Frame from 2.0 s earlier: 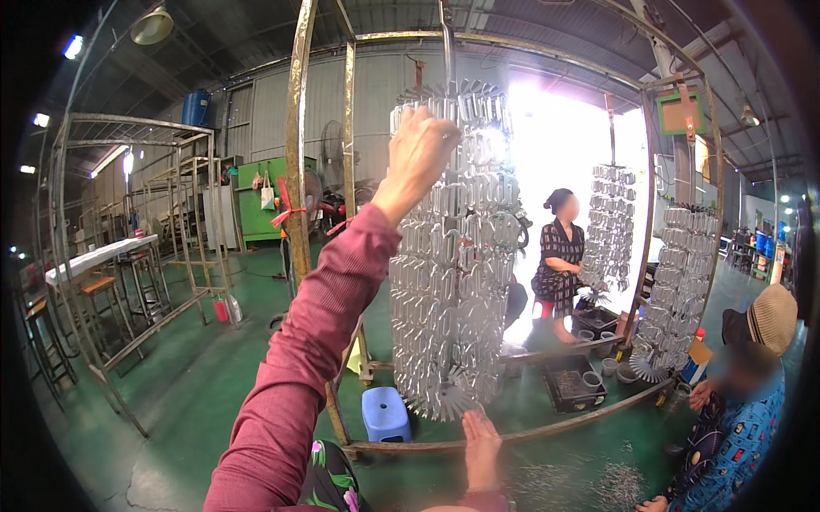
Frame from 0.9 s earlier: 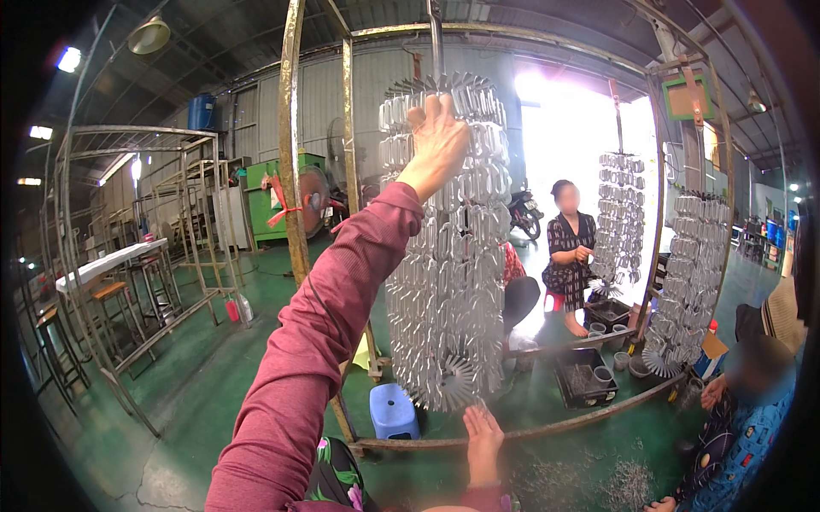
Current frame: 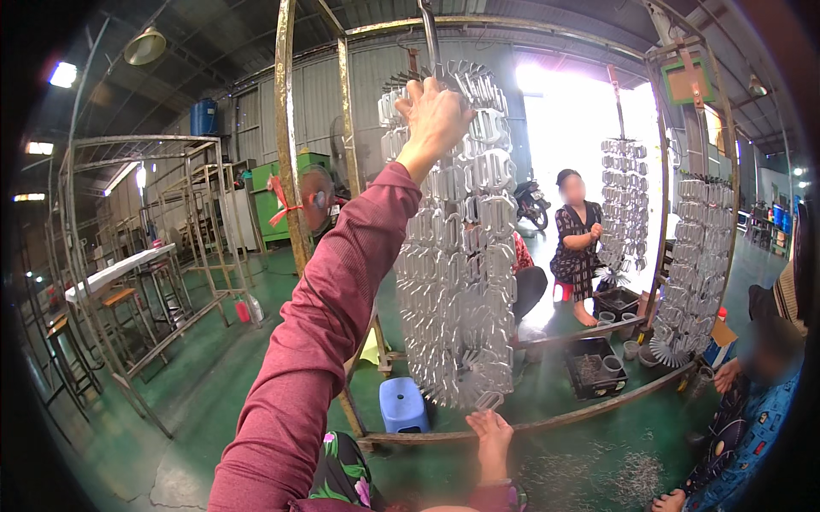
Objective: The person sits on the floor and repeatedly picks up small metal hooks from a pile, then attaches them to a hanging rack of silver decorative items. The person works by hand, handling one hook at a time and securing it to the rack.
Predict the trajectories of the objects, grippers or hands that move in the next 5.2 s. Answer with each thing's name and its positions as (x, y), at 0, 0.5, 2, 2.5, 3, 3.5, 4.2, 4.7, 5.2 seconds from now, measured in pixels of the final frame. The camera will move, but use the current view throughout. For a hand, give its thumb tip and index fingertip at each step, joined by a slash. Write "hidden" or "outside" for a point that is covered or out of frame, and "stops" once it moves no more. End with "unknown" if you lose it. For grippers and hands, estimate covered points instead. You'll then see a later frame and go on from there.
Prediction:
hanging rack of silver buckles: (454, 243) (450, 242) (464, 245) (441, 311) stops
silver metal buckle: hidden (477, 409) (478, 418) (467, 402) (475, 394) (480, 404) (476, 391) stops
left hand: (470, 119)/(459, 114) (454, 111)/(437, 107) (452, 111)/(441, 110) (437, 436)/(433, 435) (455, 413)/(459, 417) (465, 416)/(475, 417) (468, 404)/(476, 403) (447, 454)/(455, 455) (450, 439)/(452, 439)
right hand: (490, 411)/(482, 412) (482, 416)/(483, 413) (483, 424)/(480, 421) (471, 412)/(468, 403) (474, 405)/(477, 393) (478, 413)/(475, 400) (471, 396)/(478, 392) (463, 390)/(463, 392) (469, 391)/(472, 393)

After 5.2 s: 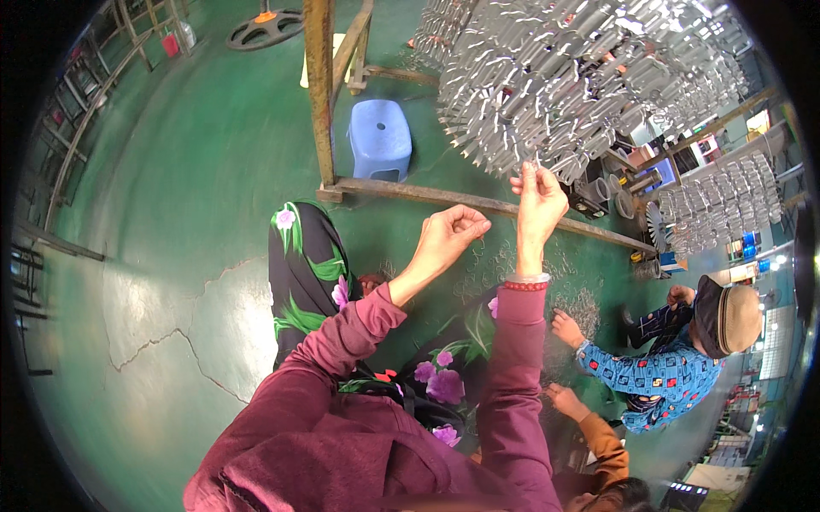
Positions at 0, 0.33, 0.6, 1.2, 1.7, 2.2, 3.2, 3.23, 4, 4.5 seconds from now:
silver metal buckle: (532, 161) (532, 166) (535, 181) (528, 187) (515, 247) (558, 350) (550, 374) (550, 374) (515, 302) (509, 253)
small metal hook: hidden hidden hidden hidden hidden hidden hidden hidden (510, 283) (510, 247)
left hand: (484, 224)/(482, 223) (522, 175)/(522, 161) (536, 173)/(535, 162) (529, 170)/(522, 165) (517, 236)/(513, 231) (393, 316)/(387, 315) (449, 278)/(446, 274) (450, 279)/(448, 274) (506, 282)/(505, 283) (504, 257)/(505, 250)
right hand: (527, 165)/(524, 167) (525, 175)/(526, 178) (524, 184)/(525, 185) (559, 176)/(561, 173) (521, 253)/(523, 248) (562, 359)/(567, 354) (552, 382)/(556, 381) (552, 382)/(556, 381) (522, 308)/(524, 300) (504, 265)/(516, 246)

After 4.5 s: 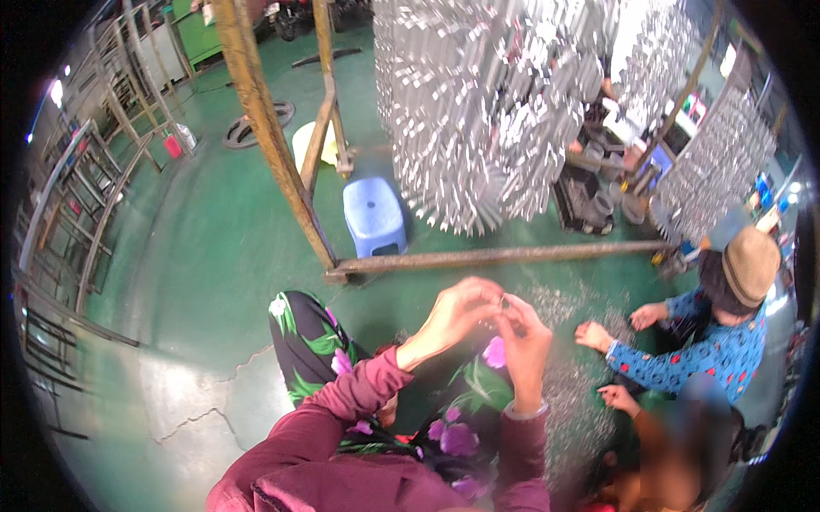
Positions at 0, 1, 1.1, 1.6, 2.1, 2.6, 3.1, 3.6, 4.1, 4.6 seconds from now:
silver metal buckle: (501, 305) (484, 269) (491, 259) (517, 265) (515, 261) (508, 226) (503, 215) hidden hidden hidden
small metal hook: (500, 300) (494, 252) (503, 240) (531, 243) (524, 244) hidden hidden hidden hidden hidden
left hand: (495, 310)/(495, 303) (488, 261)/(489, 255) (497, 253)/(497, 247) (525, 250)/(521, 246) (518, 250)/(513, 245) (390, 249)/(389, 241) (376, 265)/(373, 261) (456, 335)/(457, 331) (474, 328)/(474, 326) (483, 311)/(484, 309)
right hand: (498, 318)/(508, 296) (541, 207)/(558, 214) (547, 215)/(567, 220) (551, 236)/(569, 238) (515, 273)/(525, 257) (509, 228)/(511, 234) (496, 218)/(497, 223) (483, 219)/(490, 227) (490, 215)/(501, 225) (494, 217)/(504, 223)

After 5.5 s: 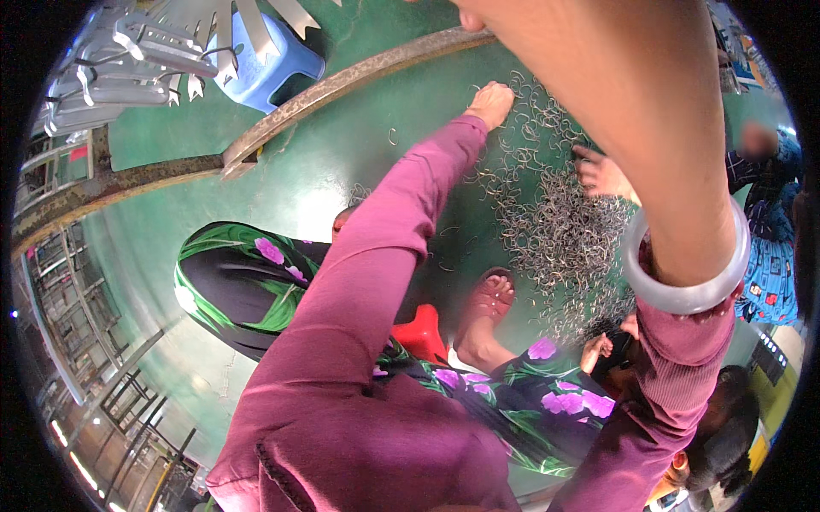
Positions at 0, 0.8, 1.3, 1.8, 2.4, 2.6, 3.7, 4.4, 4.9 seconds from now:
silver metal buckle: hidden hidden outside (467, 16) outside outside outside outside hidden
small metal hook: hidden (493, 100) (444, 62) (458, 70) (476, 76) outside (395, 9) (397, 7) hidden
left hand: (501, 103)/(504, 102) (494, 110)/(498, 103) (426, 78)/(444, 65) (433, 67)/(457, 58) (449, 91)/(474, 79) (331, 57)/(356, 23) (344, 21)/(355, 12) (358, 23)/(374, 14) (337, 26)/(347, 12)
right hand: outside outside (478, 25)/(478, 40) (499, 59)/(493, 56) (493, 47)/(496, 44) outside outside outside outside

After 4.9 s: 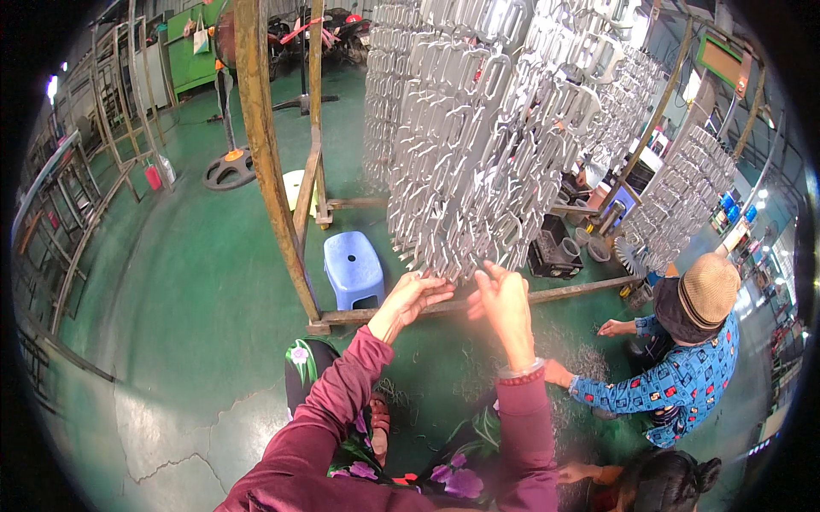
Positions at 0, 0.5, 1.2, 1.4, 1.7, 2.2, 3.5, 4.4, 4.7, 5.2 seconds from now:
hanging rack of silver buckles: (487, 134) (495, 102) (478, 169) (478, 170) (481, 166) (489, 172) (520, 73) (530, 54) stops
silver metal buckle: hidden hidden hidden hidden hidden hidden hidden (453, 298) (443, 311) (407, 305)
left hand: (441, 280)/(443, 276) (441, 279)/(443, 258) (442, 278)/(433, 250) (439, 279)/(432, 249) (432, 281)/(433, 249) (420, 274)/(432, 252) (423, 271)/(432, 250) (423, 295)/(416, 284) (432, 304)/(425, 292) (404, 320)/(395, 316)
right hand: (476, 273)/(485, 260) (481, 245)/(477, 245) (520, 288)/(516, 277) (505, 287)/(503, 272) (503, 280)/(498, 266) (478, 291)/(485, 270) (470, 273)/(467, 262) (452, 301)/(449, 310) (434, 313)/(425, 322) (465, 298)/(449, 297)

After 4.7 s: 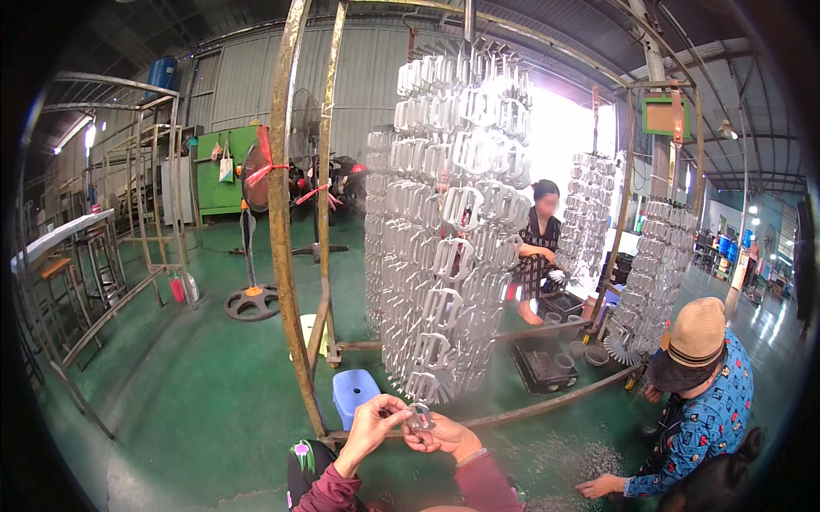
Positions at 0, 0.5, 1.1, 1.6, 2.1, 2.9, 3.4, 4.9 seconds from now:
hanging rack of silver buckles: (451, 218) (451, 218) (447, 225) (443, 220) (450, 225) (447, 219) (442, 293) (457, 315)
silver metal buckle: (419, 419) (387, 411) (318, 393) (336, 402) hidden hidden hidden hidden
silver metal buckle: hidden hidden hidden hidden hidden (506, 372) (485, 385) (465, 380)
left hand: (408, 412)/(403, 405) (385, 422)/(377, 418) (317, 420)/(307, 412) (331, 425)/(321, 420) (425, 413)/(417, 407) (424, 403)/(413, 394) (445, 391)/(435, 386) (412, 453)/(417, 444)
right hand: (413, 421)/(406, 429) (439, 410)/(427, 411) (449, 398)/(435, 391) (459, 385)/(446, 382) (488, 383)/(479, 381) (514, 387)/(506, 386) (496, 393)/(488, 393) (450, 384)/(452, 384)

